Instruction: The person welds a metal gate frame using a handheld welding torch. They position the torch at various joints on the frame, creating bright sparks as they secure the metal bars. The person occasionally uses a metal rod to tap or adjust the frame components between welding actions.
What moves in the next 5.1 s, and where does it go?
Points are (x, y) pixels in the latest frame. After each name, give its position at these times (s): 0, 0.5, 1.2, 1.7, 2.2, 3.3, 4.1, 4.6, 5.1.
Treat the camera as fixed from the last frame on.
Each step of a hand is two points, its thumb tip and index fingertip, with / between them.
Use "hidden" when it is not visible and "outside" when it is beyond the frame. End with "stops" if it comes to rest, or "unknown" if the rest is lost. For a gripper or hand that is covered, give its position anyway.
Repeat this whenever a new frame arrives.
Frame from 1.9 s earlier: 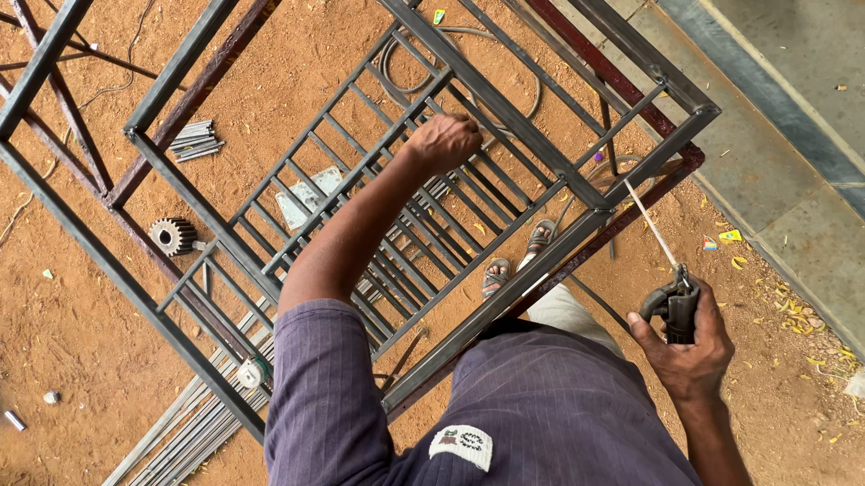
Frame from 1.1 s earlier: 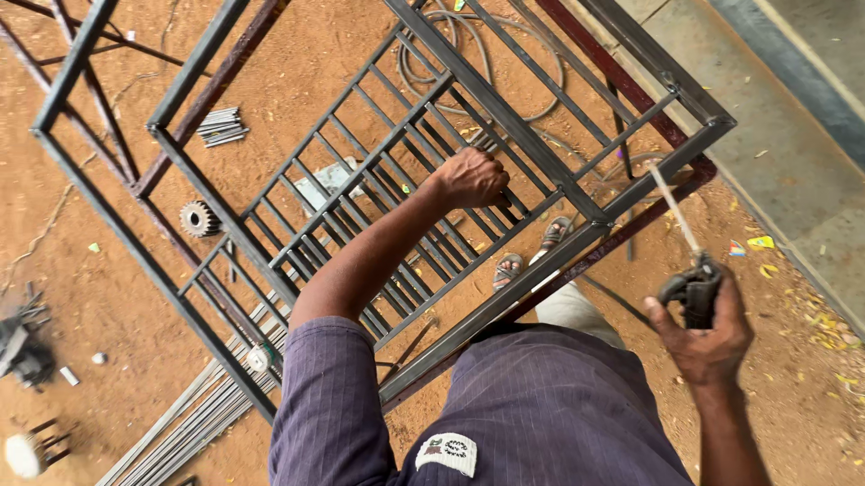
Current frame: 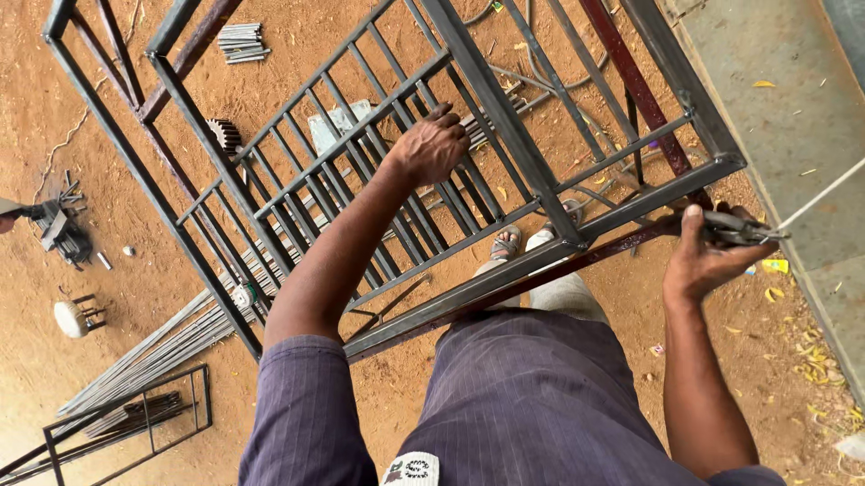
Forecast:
black welding electrode holder with rod: (733, 228) (736, 224) (735, 210) (734, 232) hidden hidden hidden hidden hidden
small barred steel grille panel: (396, 193) (391, 205) (397, 221) (399, 247) (415, 245) (401, 243) stops
left hand: (455, 137)/(451, 147) (480, 199)/(451, 149) (505, 186)/(476, 155) (482, 159)/(459, 144) (475, 159)/(468, 155) (476, 159)/(469, 154) (344, 194)/(343, 188) (346, 190)/(347, 189) (344, 184)/(341, 186)
right hand: (693, 221)/(755, 221) (698, 210)/(762, 213) (698, 224)/(762, 225) (646, 225)/(668, 202) (301, 24)/outside (466, 106)/(458, 101) (471, 105)/(467, 109) (481, 109)/(473, 108) (480, 108)/(475, 110)

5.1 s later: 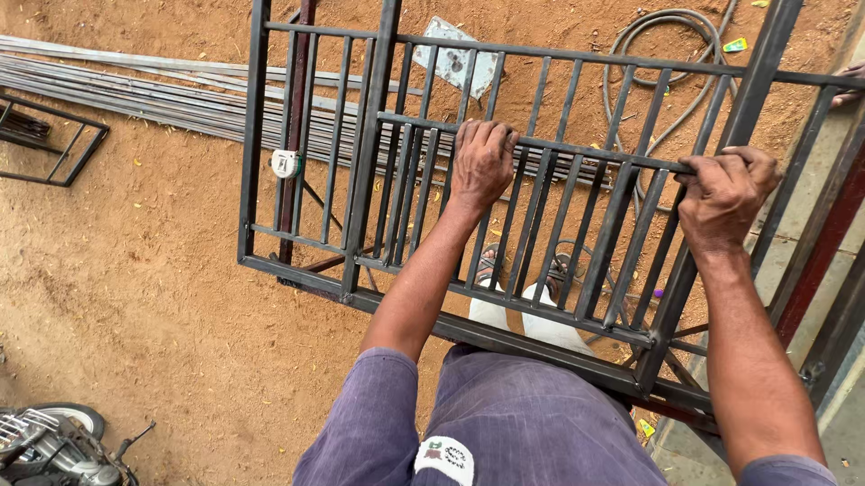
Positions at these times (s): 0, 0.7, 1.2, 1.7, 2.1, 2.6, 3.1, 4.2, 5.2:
right hand: (696, 179)/(689, 175) (679, 175)/(688, 164) stops

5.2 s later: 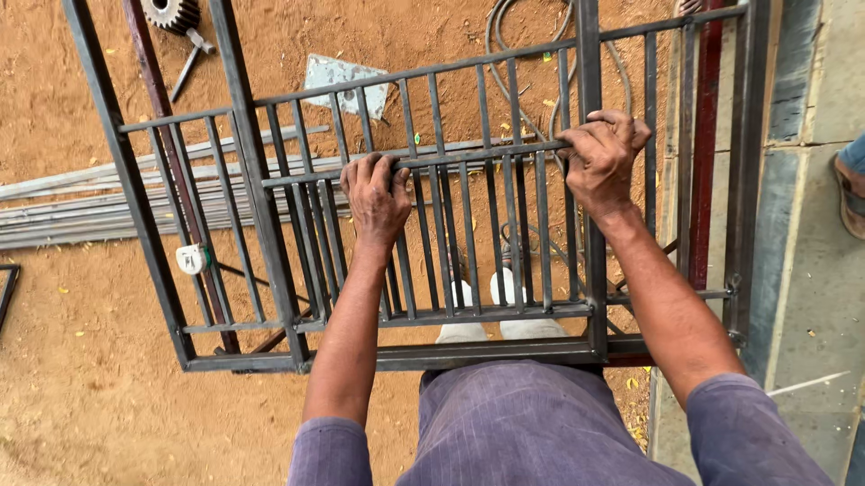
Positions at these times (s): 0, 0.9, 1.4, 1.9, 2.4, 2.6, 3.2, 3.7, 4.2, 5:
right hand: (558, 140)/(562, 140) (563, 165)/(590, 136) (537, 181)/(571, 142) (542, 179)/(564, 157) (541, 177)/(558, 162) (540, 173)/(550, 181) (539, 174)/(549, 179) (535, 167)/(549, 170) (565, 134)/(564, 134) (562, 136)/(562, 133)

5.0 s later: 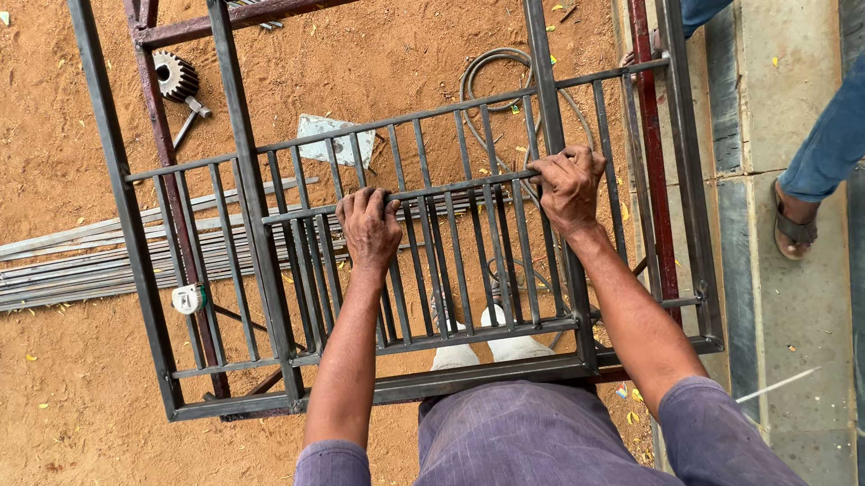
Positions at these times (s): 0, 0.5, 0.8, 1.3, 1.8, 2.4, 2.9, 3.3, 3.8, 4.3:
black welding electrode holder with rod: (694, 391) (694, 391) (694, 391) (694, 391) (694, 391) (694, 391) (691, 392) (689, 388) (741, 385) (556, 346)
right hand: (530, 169)/(530, 167) (535, 175)/(537, 157) (561, 176)/(567, 158) (508, 209)/(521, 179) (515, 207)/(525, 176) (620, 375)/(623, 370) (649, 353)/(654, 351) (661, 356)/(671, 348) (750, 371)/(744, 351) (546, 335)/(611, 277)

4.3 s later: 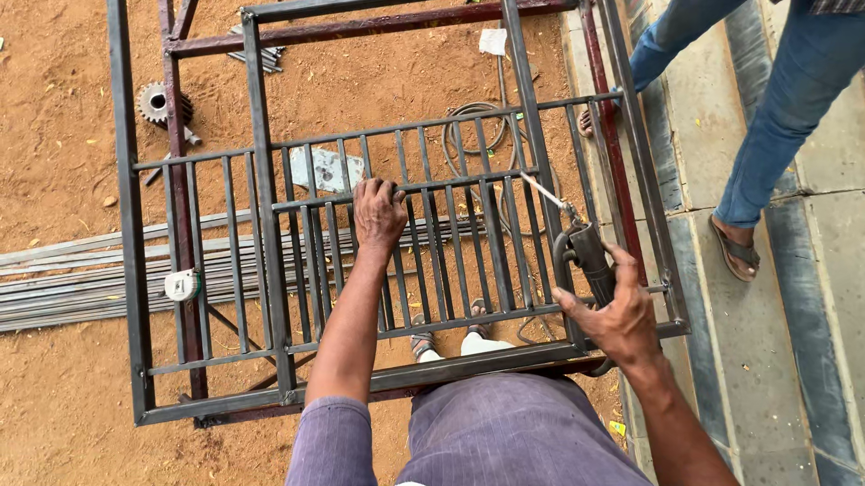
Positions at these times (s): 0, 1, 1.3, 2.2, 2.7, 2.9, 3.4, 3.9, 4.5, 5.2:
black welding electrode holder with rod: (591, 261) (564, 247) (562, 248) (563, 244) (561, 241) (560, 241) (575, 234) (578, 243) (613, 259) (678, 311)
small barred steel grille panel: (419, 259) (417, 257) (416, 259) (416, 256) (414, 256) (413, 255) (415, 255) (415, 253) (430, 243) (437, 244)
left hand: (399, 191)/(392, 190) (401, 189)/(393, 182) (399, 190)/(392, 182) (399, 188)/(391, 181) (398, 189)/(390, 181) (400, 188)/(389, 179) (397, 184)/(390, 179) (398, 185)/(390, 179) (410, 179)/(400, 172) (412, 179)/(403, 172)
right hand: (557, 296)/(609, 244) (536, 283)/(577, 229) (536, 281)/(576, 227) (535, 276)/(577, 224) (533, 275)/(576, 222) (531, 274)/(575, 220) (544, 270)/(593, 222) (545, 275)/(593, 224) (576, 280)/(633, 242) (622, 325)/(688, 305)

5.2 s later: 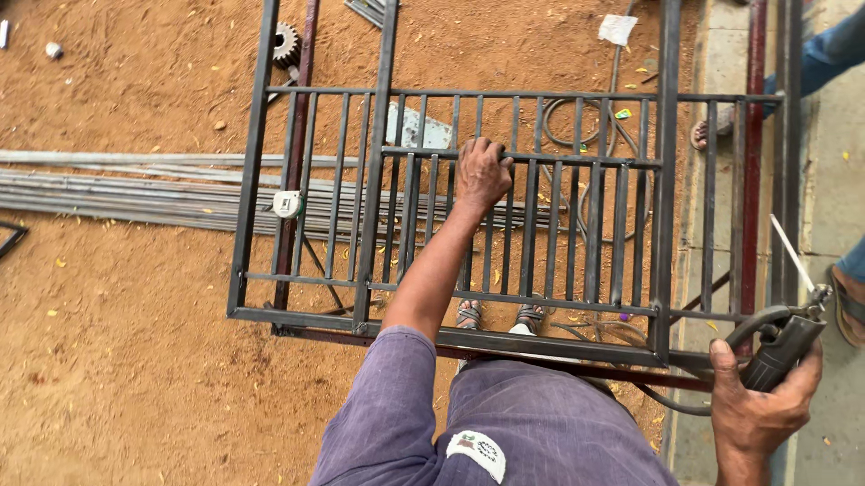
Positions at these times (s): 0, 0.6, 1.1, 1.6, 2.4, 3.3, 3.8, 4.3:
black welding electrode holder with rod: (785, 347) (802, 454) (679, 444) (683, 417) (714, 430) stops
small barred steel grille panel: (516, 229) (518, 231) (494, 232) (498, 241) (558, 263) (526, 225) (517, 219) (513, 216)
left hand: (507, 160)/(499, 152) (496, 161)/(507, 149) (488, 166)/(498, 155) (477, 181)/(480, 171) (426, 184)/(429, 167) (408, 161)/(402, 154) stops
right hand: (713, 348)/(798, 343) (735, 426)/(785, 453) (662, 422)/(677, 430) (669, 399)/(684, 404) (688, 442)/(722, 455) (422, 224)/(440, 212) (418, 208)/(434, 219) (418, 206)/(431, 219)

